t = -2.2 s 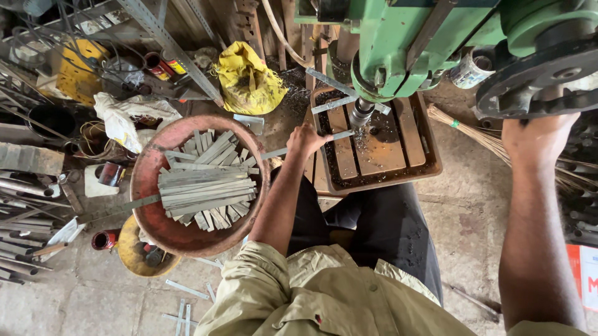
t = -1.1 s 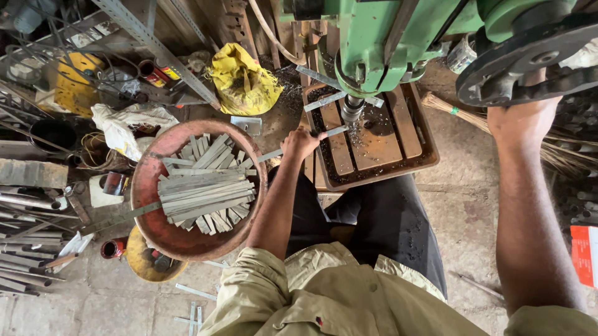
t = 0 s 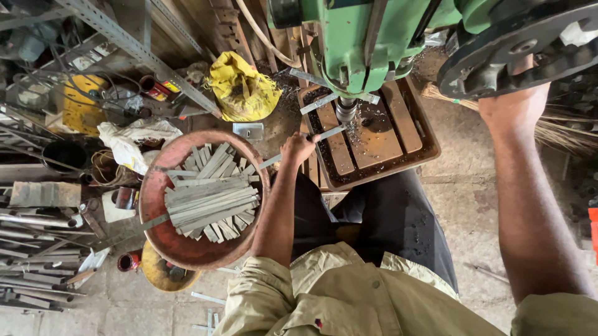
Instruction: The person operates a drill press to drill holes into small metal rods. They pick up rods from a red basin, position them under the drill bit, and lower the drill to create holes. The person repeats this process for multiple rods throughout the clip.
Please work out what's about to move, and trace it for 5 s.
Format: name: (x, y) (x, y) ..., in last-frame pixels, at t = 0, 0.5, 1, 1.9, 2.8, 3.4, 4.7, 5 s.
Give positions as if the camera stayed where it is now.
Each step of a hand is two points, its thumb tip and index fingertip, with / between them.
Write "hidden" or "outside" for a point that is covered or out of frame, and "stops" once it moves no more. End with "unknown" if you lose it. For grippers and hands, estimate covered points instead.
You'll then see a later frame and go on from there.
black drill press handwheel: (520, 50) (521, 51) (520, 49) (510, 46) (533, 34) (523, 43) (522, 48) (520, 47)
left hand: (319, 134)/(303, 143) (320, 134)/(302, 143) (319, 134)/(303, 144) (318, 135)/(303, 148) (294, 137)/(287, 134) (303, 134)/(294, 132) stops
right hand: (487, 61)/(503, 45) (500, 65)/(507, 52) (501, 57)/(504, 44) (515, 89)/(533, 83) (536, 77)/(545, 61) (521, 84)/(525, 71) (511, 81)/(521, 69) (506, 74)/(526, 54)

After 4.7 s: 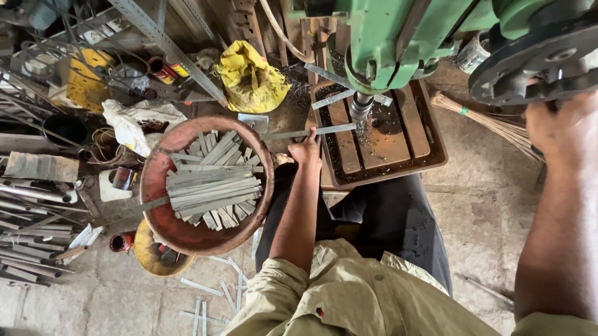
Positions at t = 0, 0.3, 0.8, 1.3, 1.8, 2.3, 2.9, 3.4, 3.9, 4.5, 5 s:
black drill press handwheel: (549, 62) (549, 60) (550, 58) (542, 59) (560, 70) (556, 74) (537, 75) (554, 57) (556, 69) (551, 63) (555, 62)
left hand: (310, 130)/(302, 127) (308, 131)/(304, 129) (312, 130)/(299, 128) (324, 129)/(321, 124) (326, 126)/(312, 120) (329, 124)/(316, 124) (330, 128)/(313, 128) (328, 134)/(311, 131) (331, 133)/(310, 127) (329, 129)/(311, 130) (329, 131)/(309, 132)
right hand: (534, 95)/(546, 84) (532, 86)/(555, 68) (521, 91)/(547, 65) (526, 83)/(531, 68) (548, 81)/(546, 70) (543, 87)/(539, 84) (533, 75)/(523, 76) (519, 59)/(522, 61) (541, 69)/(571, 30) (535, 73)/(545, 59) (530, 72)/(534, 60)

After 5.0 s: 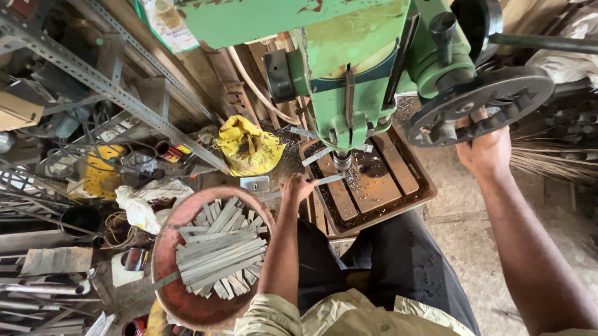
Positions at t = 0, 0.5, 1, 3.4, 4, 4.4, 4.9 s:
black drill press handwheel: (479, 106) (486, 97) (489, 105) (463, 95) (466, 103) (465, 101) (464, 98)
flat grey metal strip: hidden hidden hidden (228, 220) (312, 152) (307, 153) (307, 153)
left hand: (318, 181)/(302, 184) (319, 180)/(304, 185) (316, 182)/(302, 187) (233, 225)/(228, 215) (323, 155)/(323, 138) (253, 216)/(248, 209) (230, 254)/(225, 244)
right hand: (462, 116)/(462, 107) (465, 122)/(467, 110) (455, 126)/(463, 110) (467, 125)/(480, 122) (478, 138)/(491, 125) unknown

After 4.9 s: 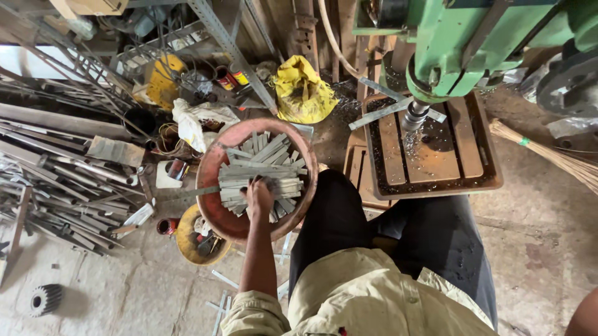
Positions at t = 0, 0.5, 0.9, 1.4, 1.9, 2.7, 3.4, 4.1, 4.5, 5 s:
flat grey metal strip: (259, 185) (342, 154) (352, 148) (364, 144) (359, 144) (360, 149) stops
left hand: (270, 190)/(267, 179) (358, 153)/(356, 149) (378, 143)/(362, 145) (391, 141)/(367, 143) (385, 139)/(365, 136) (385, 142)/(362, 150) (386, 142)/(363, 149) (386, 141)/(365, 153) (386, 142)/(362, 151) (378, 142)/(363, 154)

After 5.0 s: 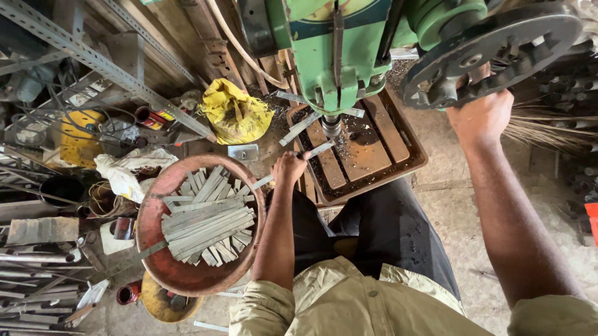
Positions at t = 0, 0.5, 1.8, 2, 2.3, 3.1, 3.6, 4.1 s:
black drill press handwheel: (486, 58) (484, 57) (469, 58) (469, 59) (476, 61) (490, 55) stops
flat grey metal strip: (293, 164) (293, 164) (270, 166) (288, 159) (292, 158) stops
left hand: (308, 153)/(298, 168) (306, 157)/(296, 164) (265, 162)/(258, 159) (290, 156)/(282, 154) (298, 158)/(287, 156) (291, 162)/(286, 158) (297, 159)/(284, 157) (297, 157)/(291, 155)
right hand: (447, 86)/(469, 71) (447, 89)/(477, 71) (466, 100)/(493, 43) (464, 99)/(491, 41) (456, 102)/(490, 45) (464, 104)/(488, 80) (468, 97)/(485, 87) (465, 102)/(500, 90)

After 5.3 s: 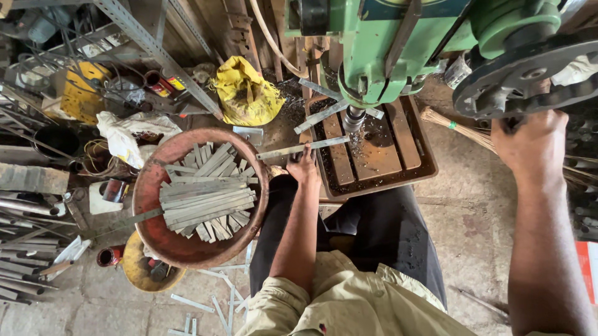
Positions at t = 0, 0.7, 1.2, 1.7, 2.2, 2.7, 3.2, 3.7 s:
black drill press handwheel: (533, 77) (532, 81) (535, 87) (534, 92) (535, 93) (523, 87) (525, 85) (519, 85)
left hand: (306, 150)/(297, 145) (308, 148)/(300, 147) (306, 153)/(299, 150) (320, 147)/(310, 146) (318, 146)/(306, 148) (322, 144)/(302, 150) (321, 144)/(305, 146) (321, 144)/(307, 146)
right hand: (499, 119)/(522, 106) (492, 125)/(536, 112) (482, 124)/(533, 89) (507, 96)/(517, 96) (504, 97)/(511, 96) (514, 97)/(511, 95) (514, 96)/(512, 94) (514, 91)/(515, 91)

